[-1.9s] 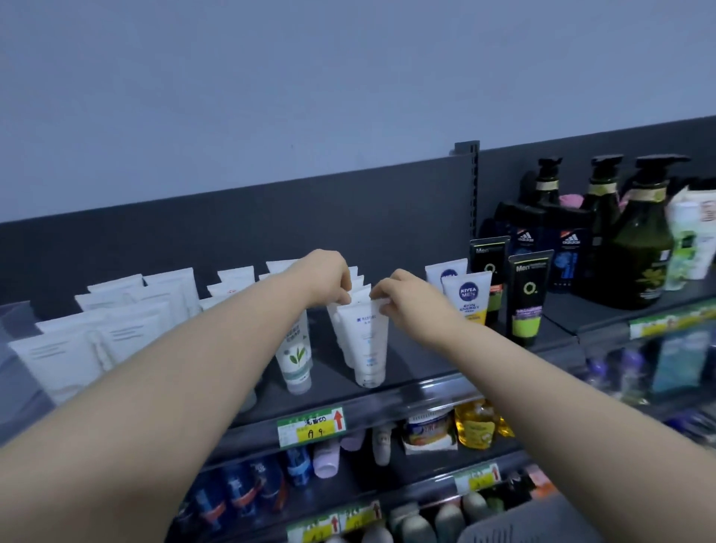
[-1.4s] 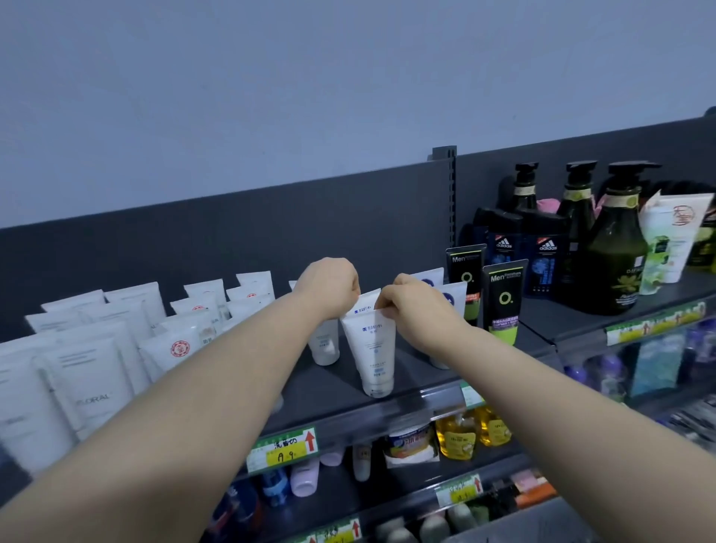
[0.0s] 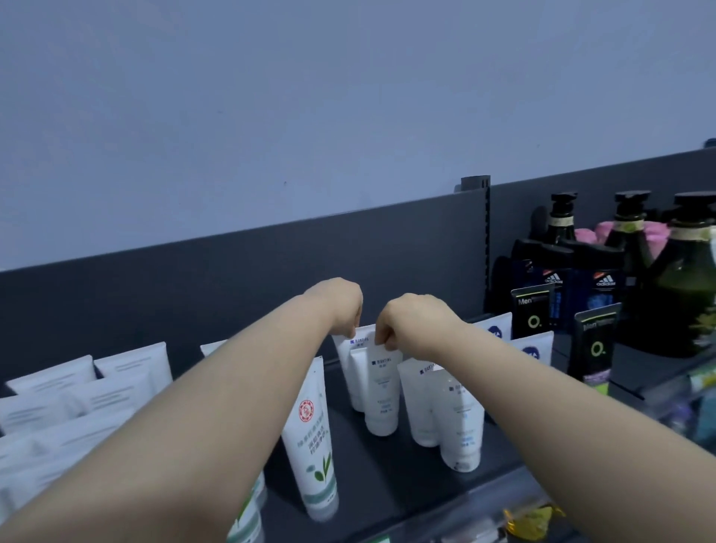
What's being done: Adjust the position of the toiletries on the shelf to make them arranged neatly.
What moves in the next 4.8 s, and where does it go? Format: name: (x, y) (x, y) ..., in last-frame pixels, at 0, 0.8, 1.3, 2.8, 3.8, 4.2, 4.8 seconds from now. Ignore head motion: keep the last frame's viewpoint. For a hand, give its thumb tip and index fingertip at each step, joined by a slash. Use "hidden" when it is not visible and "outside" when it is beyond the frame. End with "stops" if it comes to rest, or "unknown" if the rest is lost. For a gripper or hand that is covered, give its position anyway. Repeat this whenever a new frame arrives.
white tube with blue logo: (379, 389) (396, 365) (393, 386) stops
white tube with blue logo: (349, 364) (378, 350) (379, 337) stops
white tube with green leaf and red seal: (312, 440) (312, 440) (312, 440) (363, 440) (364, 447) stops
white tube with green leaf and red seal: hidden hidden (289, 384) (337, 381) stops
white tube with green leaf and red seal: hidden hidden (296, 396) (296, 396) (296, 396) (296, 396) (327, 370)
white tube with green leaf and red seal: hidden hidden (285, 336) (285, 336) (285, 336) (285, 336) (285, 374)
left hand: (350, 332)/(350, 328) (372, 319)/(375, 315) (289, 334)/(293, 328) (345, 356)/(342, 356) (290, 324)/(295, 315) (267, 311)/(275, 304) (289, 329)/(291, 326)
right hand: (397, 332)/(376, 340) (417, 322)/(396, 318) (333, 361)/(316, 351) (374, 368)/(362, 364) (411, 358)/(401, 344) (325, 319)/(309, 319) (338, 329)/(329, 332)

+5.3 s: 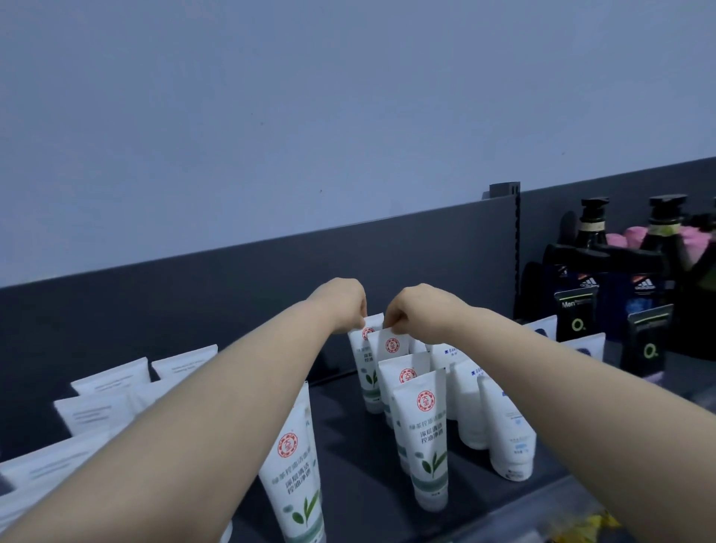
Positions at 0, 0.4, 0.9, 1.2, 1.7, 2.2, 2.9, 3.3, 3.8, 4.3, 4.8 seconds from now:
white tube with green leaf and red seal: (367, 362) (358, 343) stops
white tube with green leaf and red seal: (295, 476) (295, 476) (293, 484) (323, 473) (356, 466) (357, 473) stops
white tube with green leaf and red seal: (281, 406) (281, 406) (264, 407) (280, 460) (319, 435) (338, 379) (331, 457) stops
white tube with green leaf and red seal: (280, 382) (280, 382) (280, 382) (280, 382) (280, 382) (280, 382) (274, 424) (304, 393) (309, 375) stops
white tube with green leaf and red seal: (277, 353) (277, 353) (277, 353) (277, 353) (277, 353) (277, 353) (277, 353) (275, 394) (296, 374) (300, 364) (266, 397)
left hand: (359, 320)/(362, 322) (323, 314)/(325, 312) (257, 384)/(261, 382) (284, 390)/(283, 389) (324, 387)/(292, 384) (335, 369)/(340, 373) (250, 339)/(258, 332) (268, 350)/(276, 343) (289, 337)/(296, 343) (296, 338)/(308, 343) (223, 331)/(234, 322)
right hand: (397, 324)/(384, 329) (370, 319)/(355, 320) (292, 431)/(272, 417) (318, 418)/(319, 415) (351, 395)/(342, 395) (389, 336)/(366, 345) (284, 368)/(271, 360) (331, 352)/(318, 359) (366, 314)/(345, 323) (355, 322)/(340, 329) (266, 337)/(249, 344)

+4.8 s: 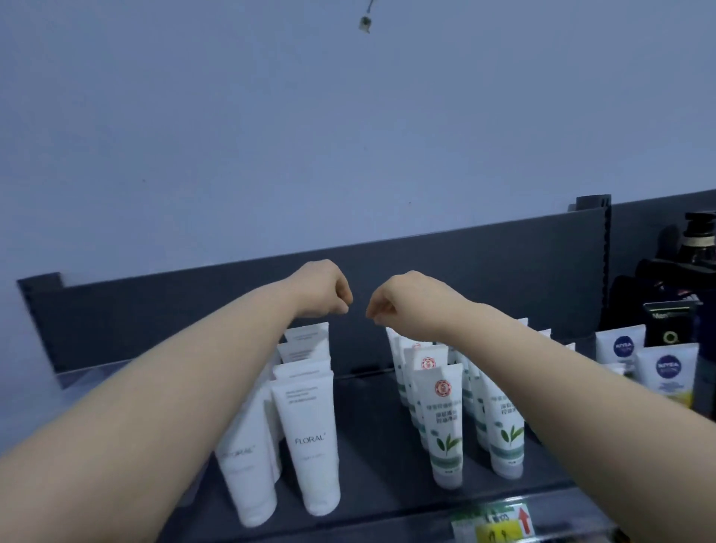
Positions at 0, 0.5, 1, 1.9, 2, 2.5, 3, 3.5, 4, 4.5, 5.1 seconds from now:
white FLORAL tube: (311, 442) (312, 439) (363, 435) (383, 429) stops
white FLORAL tube: (303, 368) (294, 370) (310, 418) (354, 403) (358, 416) stops
white FLORAL tube: (304, 350) (304, 350) (304, 350) (304, 350) (304, 350) (304, 350) (321, 378) (351, 348) (346, 361) stops
white FLORAL tube: (308, 333) (308, 333) (308, 333) (308, 333) (308, 333) (308, 333) (299, 364) (324, 348) (318, 335) stops
white FLORAL tube: (246, 461) (246, 461) (246, 461) (246, 461) (246, 461) (246, 461) (246, 461) (246, 461) (246, 461) (251, 449) (297, 443)
white FLORAL tube: hidden (240, 379) (240, 379) (240, 379) (240, 379) (240, 379) (240, 379) (236, 379) (232, 379) (228, 379) (267, 416)
left hand: (345, 307)/(351, 302) (288, 358)/(295, 356) (298, 366)/(304, 358) (348, 354)/(352, 354) (334, 341)/(343, 342) (274, 320)/(283, 317) (301, 323)/(310, 317) (335, 321)/(341, 325) (327, 319)/(337, 313) (221, 372)/(227, 369) (260, 368)/(263, 369)
right hand: (382, 312)/(367, 317) (317, 384)/(313, 376) (362, 366)/(357, 369) (386, 347)/(378, 348) (391, 337)/(377, 341) (320, 329)/(309, 326) (338, 337)/(332, 334) (368, 335)/(359, 335) (353, 321)/(342, 323) (237, 395)/(238, 387) (295, 382)/(291, 383)

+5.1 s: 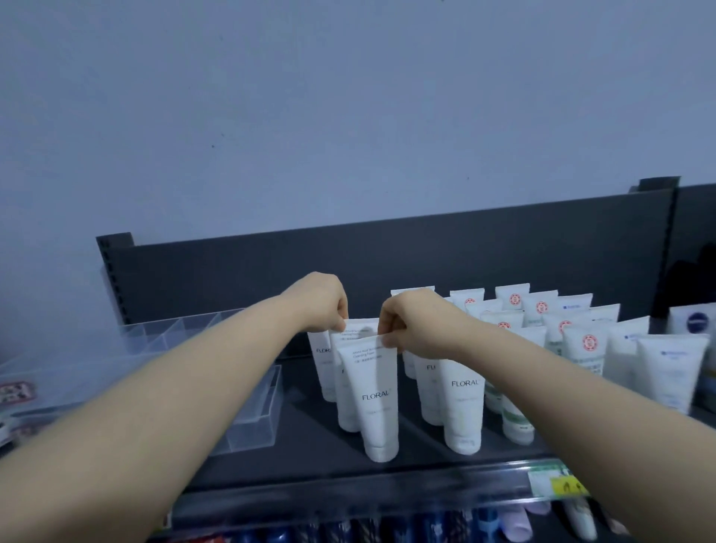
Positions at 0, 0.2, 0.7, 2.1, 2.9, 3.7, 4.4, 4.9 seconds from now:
white FLORAL tube: (375, 395) (385, 394) stops
white FLORAL tube: (346, 369) (357, 371) (356, 371) (356, 371) (356, 371) (357, 375) (359, 358) (377, 325)
white FLORAL tube: (323, 362) (323, 362) (323, 362) (361, 316) (365, 311) stops
white FLORAL tube: (327, 297) (326, 298) (324, 298) (347, 304) (365, 298) stops
left hand: (341, 324)/(343, 325) (350, 325)/(353, 328) (310, 286)/(320, 291) (338, 296)/(348, 299) (340, 293)/(349, 288) (342, 332)/(348, 330) (354, 321)/(359, 318) (386, 292)/(390, 289)
right hand: (384, 335)/(382, 335) (395, 330)/(390, 333) (381, 296)/(369, 300) (382, 300)/(368, 302) (380, 315)/(381, 319) (384, 348)/(376, 340) (389, 319)/(384, 322) (465, 318)/(448, 310)

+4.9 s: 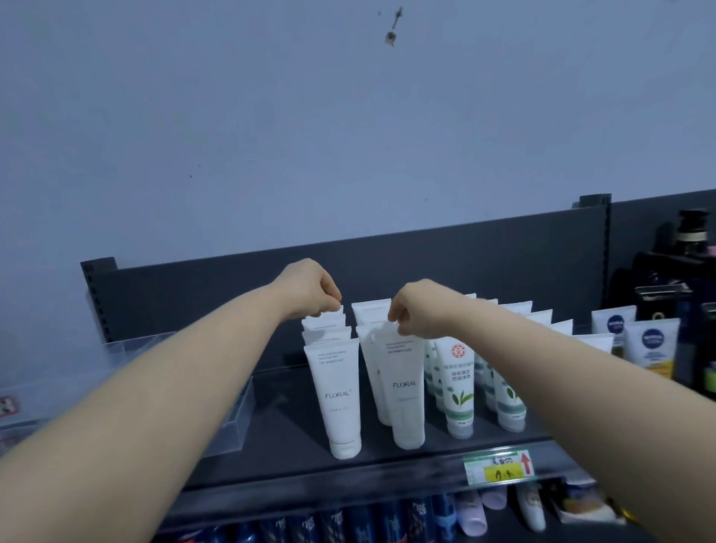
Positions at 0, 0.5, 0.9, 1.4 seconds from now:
left hand: (334, 305)/(338, 303) (358, 315)/(364, 310) (381, 326)/(387, 323) (385, 321)/(392, 320)
right hand: (402, 327)/(390, 320) (397, 330)/(389, 318) (440, 303)/(421, 307) (455, 307)/(429, 306)

